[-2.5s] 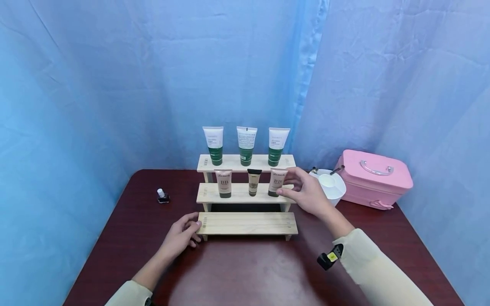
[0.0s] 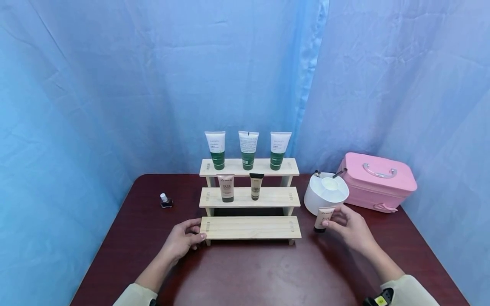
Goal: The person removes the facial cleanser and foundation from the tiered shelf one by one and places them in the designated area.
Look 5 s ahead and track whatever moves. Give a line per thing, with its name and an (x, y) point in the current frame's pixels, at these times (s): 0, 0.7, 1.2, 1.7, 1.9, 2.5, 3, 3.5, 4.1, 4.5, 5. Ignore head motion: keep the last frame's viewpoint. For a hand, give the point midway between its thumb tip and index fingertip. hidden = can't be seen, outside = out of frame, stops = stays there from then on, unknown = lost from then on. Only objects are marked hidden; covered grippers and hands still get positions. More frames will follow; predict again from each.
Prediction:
pink BB cream tube: (323, 220) (321, 223) (320, 227) (317, 232) (316, 235) (316, 238) stops
right hand: (327, 217) (325, 220) (324, 221) (320, 224) (319, 227) (318, 230) (320, 229) (317, 209) (281, 190) (268, 185) (265, 185)

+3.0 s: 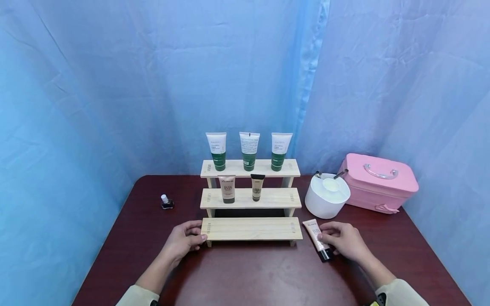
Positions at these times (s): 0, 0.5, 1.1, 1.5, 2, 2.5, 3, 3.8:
right hand: (321, 230) (318, 210) (283, 191) (269, 186) (266, 186) (263, 187) stops

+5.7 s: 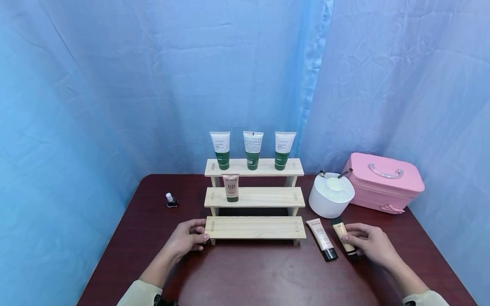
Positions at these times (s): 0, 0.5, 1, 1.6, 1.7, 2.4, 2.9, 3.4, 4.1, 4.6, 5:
right hand: (344, 230) (343, 232) (341, 233) (342, 233) (342, 233) (343, 232) (325, 209) (274, 194) (247, 187) (241, 186) (238, 187)

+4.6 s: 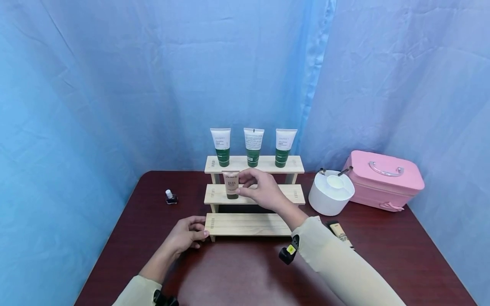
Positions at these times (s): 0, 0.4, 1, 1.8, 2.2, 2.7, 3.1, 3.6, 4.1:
pink BB cream tube: (231, 185) (231, 185) (231, 185) (234, 185) (251, 183) (291, 190) (322, 209) (357, 230) (367, 240)
right hand: (241, 184) (239, 184) (238, 184) (239, 185) (256, 182) (294, 187) (326, 205) (358, 221) (368, 232)

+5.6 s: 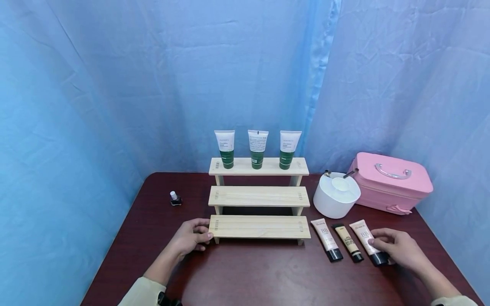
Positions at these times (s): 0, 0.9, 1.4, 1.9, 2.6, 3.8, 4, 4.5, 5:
right hand: (371, 235) (372, 235) (373, 236) (364, 212) (313, 163) (294, 154) (293, 153) (293, 153) (296, 156)

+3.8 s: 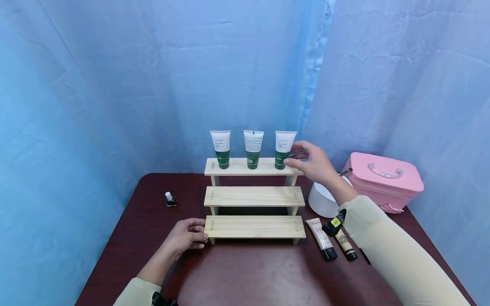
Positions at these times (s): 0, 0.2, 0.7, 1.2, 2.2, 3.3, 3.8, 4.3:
white and green facial cleanser tube: (283, 150) (283, 150) (283, 150) (286, 152) (329, 237) (328, 278) (329, 280) (327, 283)
right hand: (289, 154) (288, 153) (289, 153) (291, 156) (335, 235) (334, 271) (334, 275) (333, 279)

